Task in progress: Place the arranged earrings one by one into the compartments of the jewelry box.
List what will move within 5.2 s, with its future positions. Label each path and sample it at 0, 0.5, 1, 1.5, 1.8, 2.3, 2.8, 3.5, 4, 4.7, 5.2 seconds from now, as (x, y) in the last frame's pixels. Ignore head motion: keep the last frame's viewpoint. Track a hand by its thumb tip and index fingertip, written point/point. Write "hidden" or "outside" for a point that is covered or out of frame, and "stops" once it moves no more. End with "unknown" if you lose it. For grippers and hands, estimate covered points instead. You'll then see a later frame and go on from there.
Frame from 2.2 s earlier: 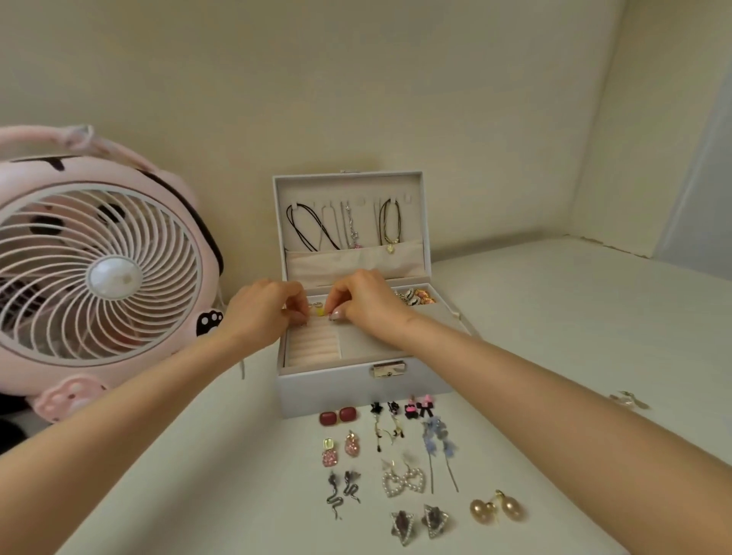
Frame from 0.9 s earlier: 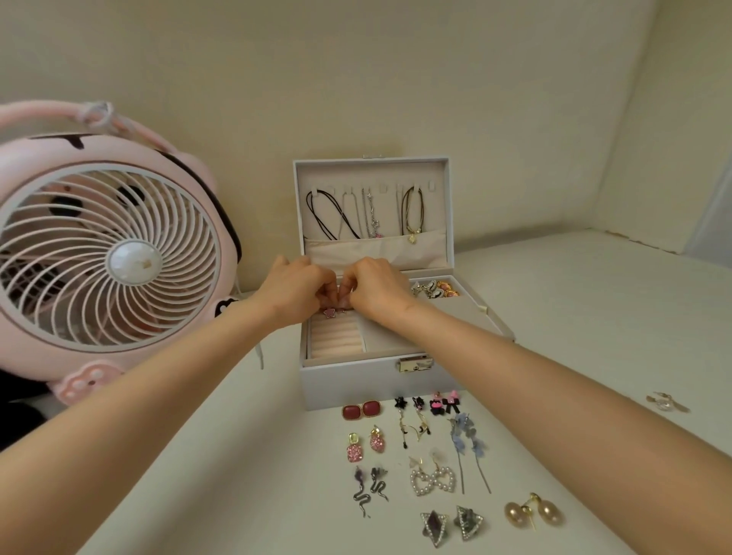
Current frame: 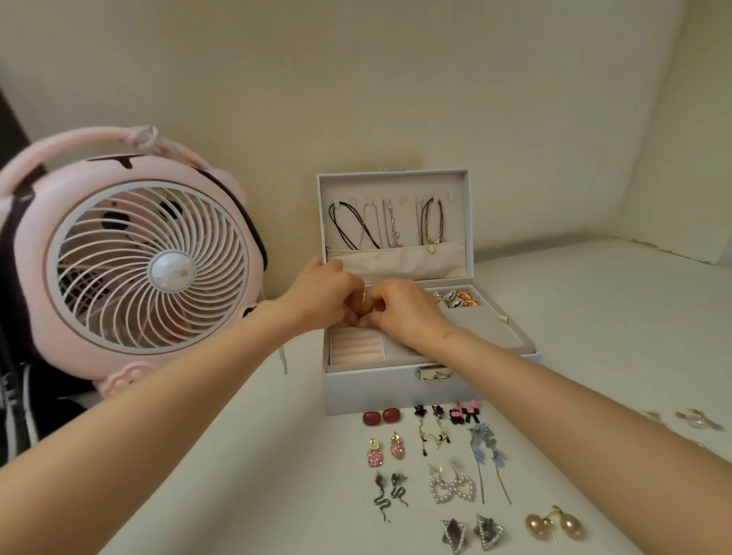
small gold earring: hidden hidden hidden (687, 458) (684, 450) (678, 438) (468, 321) (350, 310) (351, 326) (351, 328) (495, 320)
small gold earring: hidden hidden hidden (708, 457) (700, 449) (688, 437) (480, 322) (364, 310) (362, 325) (360, 327) (509, 318)
left hand: (360, 307)/(361, 299) (347, 324)/(350, 326) (399, 316)/(403, 307) (673, 446)/(643, 412) (716, 460)/(672, 425) (692, 427)/(663, 416) (470, 320)/(454, 317) (352, 300)/(347, 300) (356, 319)/(352, 320) (352, 325)/(344, 322) (327, 269)/(317, 275)
right hand: (356, 321)/(358, 317) (366, 315)/(359, 315) (423, 311)/(413, 304) (681, 426)/(660, 413) (693, 460)/(680, 436) (683, 444)/(703, 439) (485, 335)/(482, 318) (368, 311)/(363, 301) (363, 325)/(360, 315) (366, 326)/(359, 324) (408, 286)/(400, 285)

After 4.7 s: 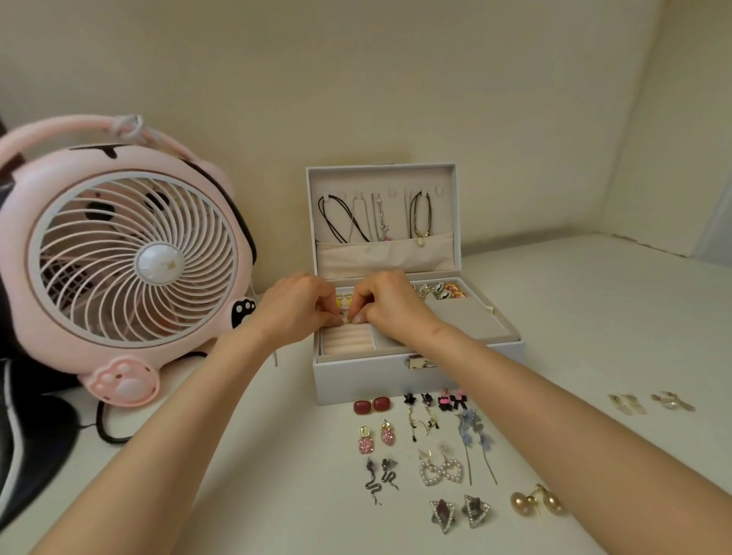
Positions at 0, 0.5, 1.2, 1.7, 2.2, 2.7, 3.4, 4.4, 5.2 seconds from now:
white jewelry box: (396, 285) (396, 285) (399, 286) (471, 270) (529, 277) (521, 275) stops
small gold earring: (341, 319) (478, 310) stops
small gold earring: (350, 319) (493, 308) stops
pale gold bar earring: (620, 404) (620, 404) (620, 404) (620, 404) (620, 404) (618, 396) (608, 389) (480, 312) (481, 310)
pale gold bar earring: (635, 404) (635, 404) (635, 404) (635, 404) (635, 404) (632, 397) (625, 388) (500, 311) (497, 309)
left hand: (342, 317)/(334, 314) (317, 261)/(306, 268) (321, 319)/(310, 336) (401, 293)/(396, 316) (463, 315)/(462, 337) (621, 375)/(604, 357) (620, 368)/(602, 358) (471, 305)/(472, 305) (481, 300)/(468, 283)
right hand: (356, 318)/(349, 315) (397, 277)/(389, 277) (514, 315)/(514, 328) (584, 294)/(585, 311) (653, 306)/(662, 335) (637, 384)/(618, 381) (634, 376)/(625, 377) (506, 314)/(501, 313) (502, 302)/(498, 305)

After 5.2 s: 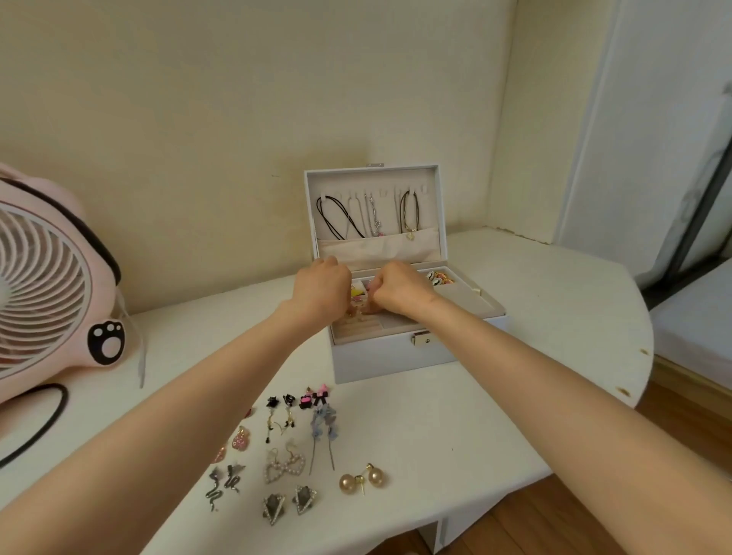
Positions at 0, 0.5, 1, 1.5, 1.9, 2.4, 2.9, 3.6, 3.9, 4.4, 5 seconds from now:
pale gold bar earring: (367, 307) (362, 312) (374, 339) (389, 373) stops
white pearl drop earring: (493, 372) (493, 372) (493, 372) (493, 372) (498, 371) (447, 345) (360, 316) (346, 311) (343, 318) (343, 328) (346, 326)
white pearl drop earring: (506, 370) (506, 370) (506, 370) (506, 370) (508, 366) (462, 337) (372, 322) stops
left hand: (351, 300)/(342, 285) (338, 302)/(360, 298) (363, 302)/(371, 291) (484, 359)/(485, 344) (483, 359)/(482, 351) (437, 341)/(436, 332) (361, 318)/(362, 316) (349, 304)/(354, 306) (349, 311)/(351, 312) (354, 318)/(352, 316) (344, 308)/(355, 308)
right hand: (370, 300)/(370, 303) (384, 302)/(357, 299) (409, 294)/(391, 290) (502, 359)/(497, 361) (499, 368)/(509, 372) (459, 327)/(463, 325) (370, 317)/(364, 311) (370, 325)/(367, 312) (365, 326)/(366, 318) (371, 309)/(374, 311) (362, 318)/(374, 320)

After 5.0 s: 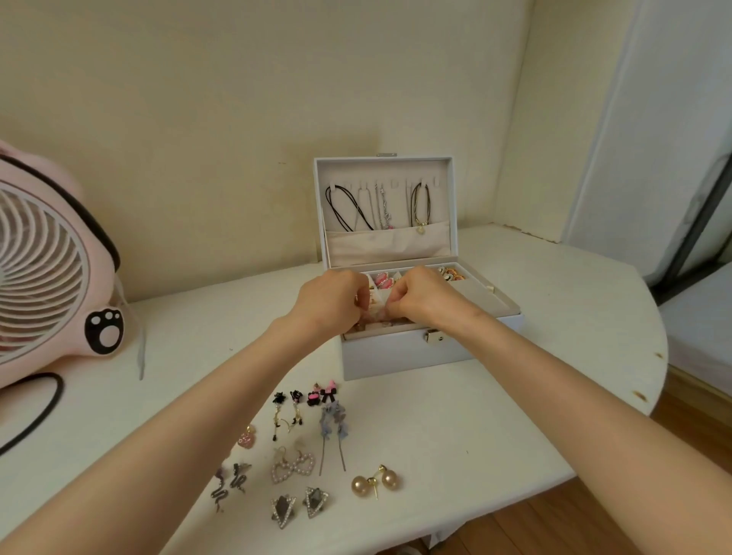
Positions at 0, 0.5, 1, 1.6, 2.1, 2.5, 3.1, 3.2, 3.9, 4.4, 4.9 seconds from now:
white jewelry box: (399, 267) (399, 267) (403, 270) (440, 303) (444, 313) (444, 313) (444, 313) (444, 313) (458, 314) (475, 309) (475, 309)
beige inner compartment cover: (472, 296) (472, 296) (472, 296) (472, 296) (472, 296) (472, 296) (472, 296) (472, 296) (472, 296) (472, 296) (486, 353)
white pearl drop earring: (361, 322) (398, 408) stops
white pearl drop earring: (387, 317) (428, 409) stops
left hand: (354, 302)/(365, 303) (352, 285)/(342, 278) (342, 311)/(339, 332) (365, 351)/(360, 368) (368, 338)/(358, 335) (379, 368)/(392, 354) (387, 387)/(397, 347) (403, 412)/(396, 354) (376, 395)/(368, 382) (388, 456)/(423, 419) (455, 447)/(480, 416)
right hand: (372, 313)/(384, 316) (389, 307)/(392, 307) (418, 339)/(412, 327) (453, 398)/(451, 382) (445, 369)/(430, 372) (429, 365)/(410, 362) (423, 402)/(411, 357) (432, 411)/(427, 376) (421, 402)/(440, 388) (535, 340)/(541, 325) (556, 340)/(563, 342)

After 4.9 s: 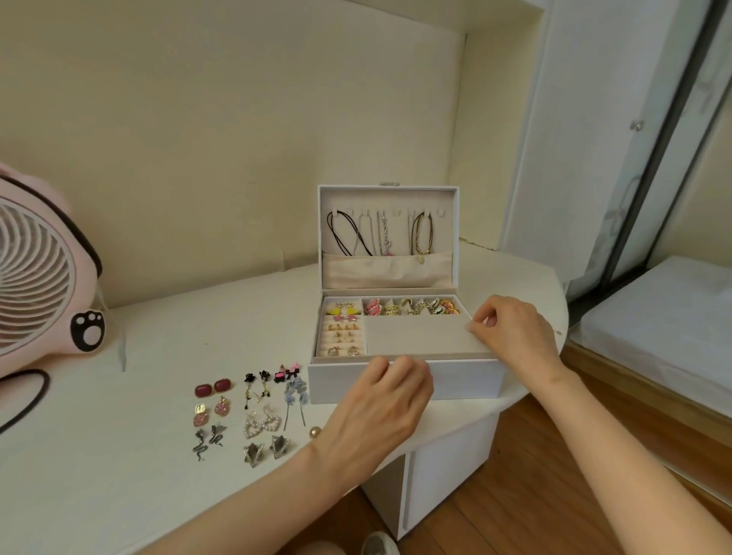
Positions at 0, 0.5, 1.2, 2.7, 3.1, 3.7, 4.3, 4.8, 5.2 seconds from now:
beige inner compartment cover: (421, 334) (421, 299) (306, 313) (299, 310) stops
gold ball earring: (316, 433) hidden hidden (347, 394) (382, 299) (379, 311) (374, 316) stops
gold ball earring: hidden hidden hidden (381, 373) (392, 299) (391, 311) stops
dark triangular earring: (254, 454) (254, 454) (254, 454) (254, 454) (254, 454) (254, 454) (254, 454) (258, 452) (298, 431)
dark triangular earring: (279, 446) (279, 446) (279, 446) (279, 446) (279, 446) (279, 446) (279, 446) (278, 446) (307, 427)
left hand: (385, 393)/(408, 374) (360, 392)/(396, 347) (338, 381)/(390, 339) (354, 398)/(344, 392) (381, 293)/(376, 291) (373, 299)/(368, 291) (319, 374)/(309, 365) (277, 445)/(273, 428) (313, 422)/(309, 411)
right hand: (472, 320)/(477, 321) (481, 275)/(470, 269) (477, 315)/(481, 329) (378, 380)/(372, 369) (395, 304)/(395, 298) (395, 308)/(389, 309) (333, 379)/(329, 376) (272, 438)/(272, 431) (314, 420)/(305, 423)

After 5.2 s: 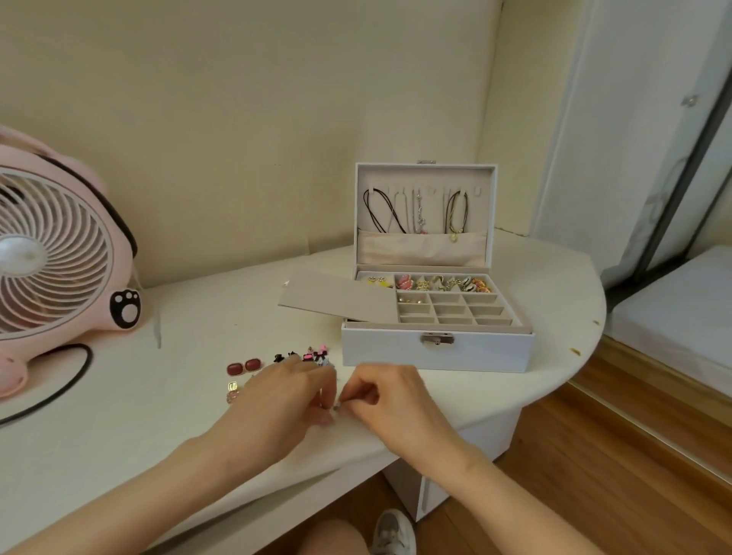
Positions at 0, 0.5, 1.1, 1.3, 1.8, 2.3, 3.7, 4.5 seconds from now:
dark triangular earring: (329, 412) (437, 282) (445, 291) (440, 299) stops
dark triangular earring: (337, 409) (457, 300) (455, 292) (451, 299) stops
blue flower dangle earring: (320, 378) (320, 378) (320, 378) (320, 378) (320, 378) (320, 378) (316, 401) (461, 275)
blue flower dangle earring: (333, 377) (333, 377) (333, 377) (333, 377) (333, 377) (333, 377) (348, 390) (502, 284)
left hand: (344, 404)/(339, 393) (435, 279)/(435, 276) (441, 284)/(443, 278) (433, 270)/(431, 264) (398, 288)/(398, 289) (324, 341)/(322, 338) (333, 370)/(328, 365) (463, 264)/(462, 265)
right hand: (344, 402)/(335, 404) (457, 299)/(458, 297) (454, 288)/(455, 284) (454, 297)/(448, 297) (448, 280)/(450, 278) (353, 374)/(335, 372) (351, 369)/(354, 372) (496, 279)/(495, 272)

